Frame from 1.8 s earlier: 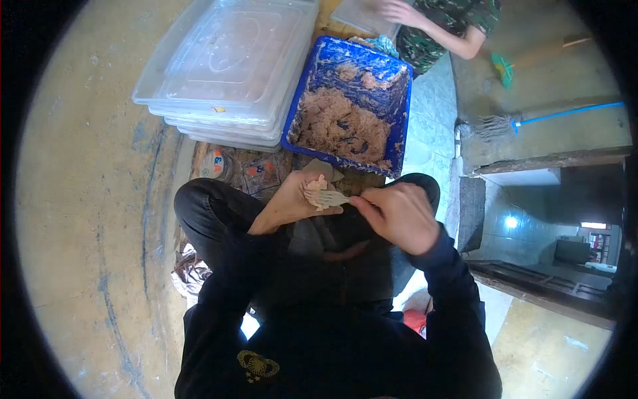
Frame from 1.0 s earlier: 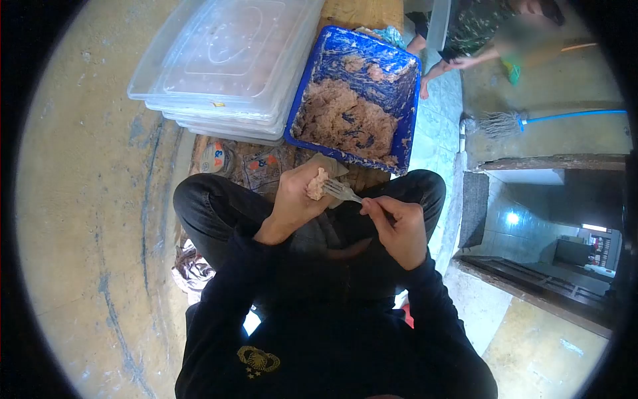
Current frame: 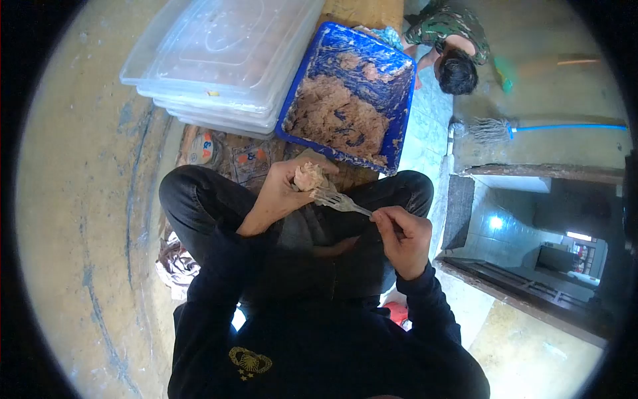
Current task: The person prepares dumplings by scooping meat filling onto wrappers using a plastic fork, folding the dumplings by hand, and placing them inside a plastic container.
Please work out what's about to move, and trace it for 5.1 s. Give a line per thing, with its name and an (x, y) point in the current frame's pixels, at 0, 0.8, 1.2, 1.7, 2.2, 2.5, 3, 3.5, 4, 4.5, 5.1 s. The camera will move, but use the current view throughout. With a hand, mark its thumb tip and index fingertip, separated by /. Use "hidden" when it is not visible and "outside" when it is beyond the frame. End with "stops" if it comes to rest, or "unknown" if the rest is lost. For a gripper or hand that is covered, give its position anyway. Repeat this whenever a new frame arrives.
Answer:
fork: (351, 205) (323, 195) (322, 192) (325, 197) (330, 196) (335, 199) (352, 200) (334, 200) (355, 208) (333, 216) (344, 211)
meat-filled dumpling: (308, 177) (300, 185) (300, 183) (301, 184) (302, 194) (301, 196) (312, 190) (300, 184) (312, 198) (307, 200) (303, 195)
left hand: (328, 187)/(327, 172) (321, 199)/(310, 188) (324, 200)/(315, 189) (327, 208)/(316, 190) (330, 213)/(320, 202) (327, 228)/(343, 205) (334, 211)/(330, 187) (334, 210)/(338, 176) (333, 220)/(335, 192) (333, 225)/(323, 208) (331, 209)/(327, 193)
right hand: (377, 215)/(379, 213) (341, 203)/(353, 207) (343, 200)/(357, 210) (353, 205)/(366, 212) (354, 201)/(364, 209) (355, 202)/(359, 201) (365, 214)/(370, 217) (360, 214)/(366, 217) (376, 224)/(380, 228) (363, 226)/(373, 232) (369, 219)/(373, 230)

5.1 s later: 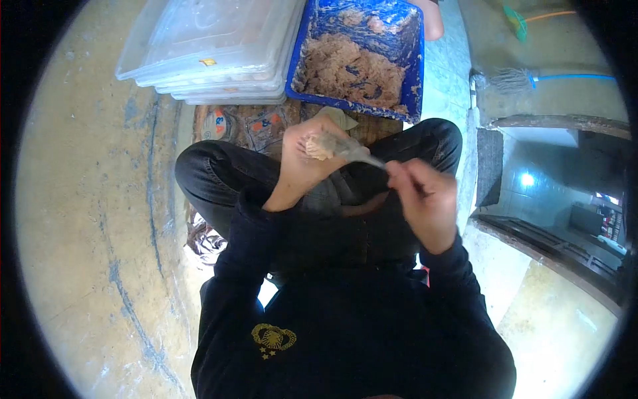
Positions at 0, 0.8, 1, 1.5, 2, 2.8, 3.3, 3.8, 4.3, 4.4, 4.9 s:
fork: (365, 157) (377, 104) (379, 94) (383, 74) (353, 135) (355, 137) (392, 142) (396, 134) (395, 135) (396, 137) (408, 126)
meat-filled dumpling: (319, 147) (286, 121) (281, 120) (307, 120) (312, 135) (325, 131) (335, 130) (232, 16) (227, 34) (227, 32) (247, 46)
left hand: (352, 159)/(344, 142) (303, 98)/(315, 110) (299, 99)/(305, 104) (337, 124)/(324, 108) (341, 145)/(327, 132) (358, 138)/(339, 125) (380, 137)/(364, 128) (239, 24)/(256, 1) (229, 50)/(264, 39) (241, 48)/(272, 32) (330, 130)/(325, 124)
right hand: (393, 163)/(399, 175) (390, 80)/(397, 84) (379, 84)/(382, 86) (409, 74)/(410, 79) (392, 138)/(391, 136) (396, 149)/(398, 155) (429, 160)/(428, 167) (417, 150)/(412, 156) (415, 152)/(412, 158) (416, 151)/(412, 157) (421, 152)/(418, 149)

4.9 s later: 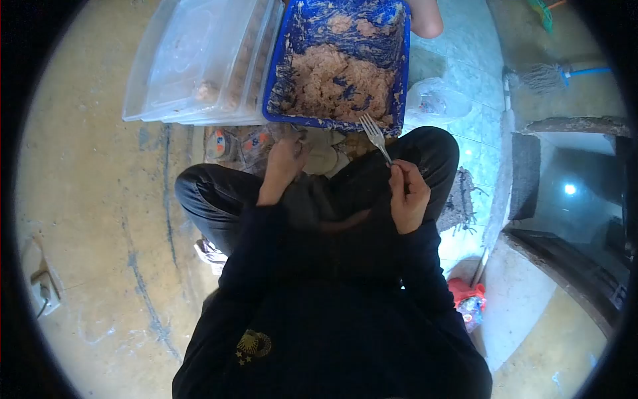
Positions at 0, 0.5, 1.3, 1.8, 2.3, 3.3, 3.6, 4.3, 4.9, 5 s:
fork: (379, 142) hidden hidden (363, 92) (335, 115) (333, 91) (404, 133) (323, 113) (355, 112) (336, 107)
dumpling wrapper with meat filling: hidden hidden (303, 148) (275, 152) (321, 105) (303, 98) (295, 98) (294, 106) (300, 101) (302, 102)
left hand: (310, 148)/(307, 141) (311, 146)/(312, 138) (311, 147)/(306, 138) (256, 136)/(272, 134) (307, 94)/(323, 90) (314, 102)/(316, 92) (290, 94)/(301, 86) (292, 108)/(300, 87) (269, 93)/(301, 84) (271, 95)/(301, 87)
right hand: (394, 170)/(392, 166) (376, 85)/(384, 87) (358, 87)/(360, 82) (371, 93)/(372, 96) (350, 141)/(337, 121) (351, 114)/(347, 100) (414, 145)/(413, 145) (337, 136)/(338, 130) (367, 137)/(368, 140) (352, 131)/(352, 134)

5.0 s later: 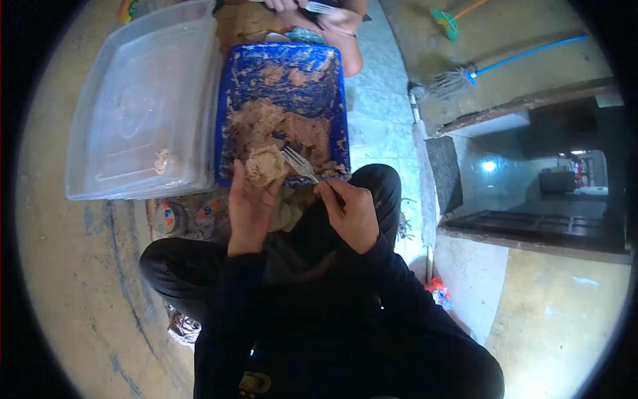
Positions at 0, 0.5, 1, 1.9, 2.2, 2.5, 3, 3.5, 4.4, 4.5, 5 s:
fork: (304, 168) (297, 179) (303, 183) (296, 232) (311, 233) (307, 229) (276, 240) (285, 238) (282, 251) (273, 247) (283, 236)
dumpling wrapper with meat filling: (265, 166) (261, 170) (270, 172) (260, 232) (251, 248) (241, 238) (242, 240) (257, 244) (246, 260) (237, 249) (256, 229)
left hand: (235, 161)/(261, 149) (242, 166)/(261, 155) (254, 172)/(268, 154) (279, 231)/(266, 215) (283, 253)/(273, 227) (287, 251)/(266, 229) (272, 268)/(286, 203) (319, 257)/(271, 215) (297, 277)/(261, 191) (282, 275)/(280, 202) (287, 248)/(273, 239)
right hand: (324, 188)/(322, 189) (313, 192)/(318, 193) (326, 195)/(328, 195) (325, 240)/(328, 244) (331, 241)/(330, 246) (325, 239)/(325, 240) (307, 249)/(308, 249) (308, 254)/(309, 254) (305, 260)/(304, 256) (299, 260)/(299, 257) (312, 238)/(313, 230)

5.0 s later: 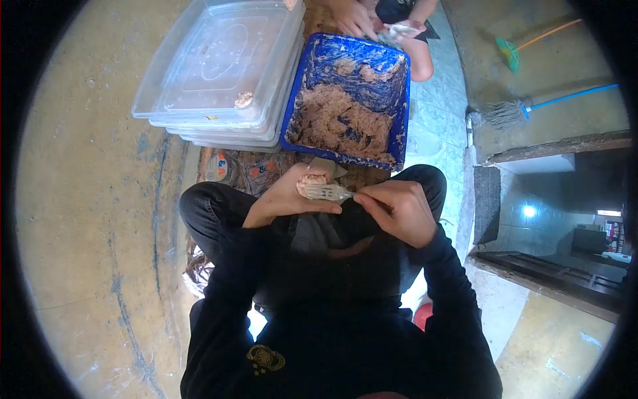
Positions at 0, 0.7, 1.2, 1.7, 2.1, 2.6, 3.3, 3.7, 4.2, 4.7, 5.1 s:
fork: (336, 194) (339, 184) (326, 198) (333, 197) (334, 185) (329, 185) (341, 186) (325, 193) (327, 186) (373, 170) (383, 159)
dumpling wrapper with meat filling: (311, 185) (304, 174) (309, 180) (313, 183) (309, 177) (305, 179) (321, 178) (305, 176) (308, 179) (289, 161) (312, 172)
left hand: (335, 209)/(324, 198) (327, 188)/(314, 179) (329, 218)/(322, 198) (332, 199)/(330, 180) (329, 193)/(322, 180) (332, 191)/(319, 181) (339, 195)/(335, 165) (330, 197)/(321, 183) (328, 175)/(316, 170) (311, 155)/(313, 150) (330, 189)/(328, 168)
right hand: (362, 200)/(365, 195) (359, 193)/(367, 193) (351, 202)/(361, 202) (354, 204)/(363, 208) (355, 197)/(367, 203) (349, 196)/(351, 200) (363, 197)/(367, 200) (346, 205)/(353, 206) (343, 200)/(347, 204) (390, 197)/(383, 179) (404, 186)/(399, 171)

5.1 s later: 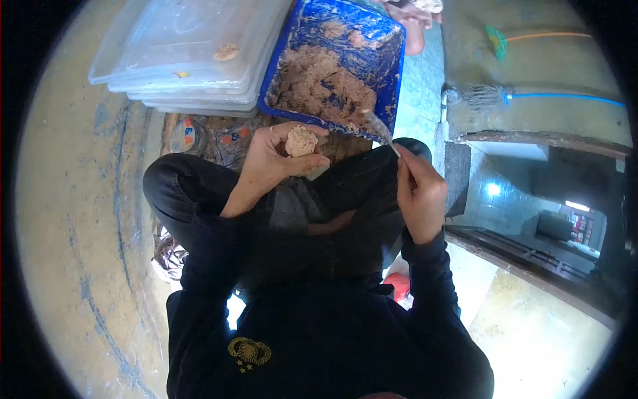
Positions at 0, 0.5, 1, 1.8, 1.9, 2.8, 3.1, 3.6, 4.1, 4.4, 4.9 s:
fork: (384, 133) (370, 167) (330, 163) (371, 143) (394, 143) (379, 162) (376, 164) (377, 162) (329, 80) (314, 104) hidden
dumpling wrapper with meat filling: (301, 142) (305, 153) (302, 157) (280, 141) (266, 124) (226, 31) (235, 36) stops
round dumpling wrapper: hidden hidden hidden hidden hidden hidden hidden hidden (306, 150) (270, 153) (281, 136)
left hand: (323, 162)/(320, 138) (334, 178)/(326, 161) (332, 179)/(319, 158) (319, 159)/(311, 132) (298, 151)/(301, 122) (222, 48)/(252, 21) (301, 111)/(312, 91) (298, 148)/(294, 149) (304, 158)/(310, 159) (271, 146)/(280, 151) (277, 127)/(290, 130)
right hand: (404, 164)/(401, 147) (394, 186)/(396, 178) (363, 175)/(362, 172) (393, 170)/(385, 176) (411, 169)/(400, 178) (392, 181)/(386, 189) (389, 180)/(383, 186) (390, 180)/(388, 177) (336, 89)/(339, 90) (324, 104)/(324, 103) (327, 105)/(335, 104)

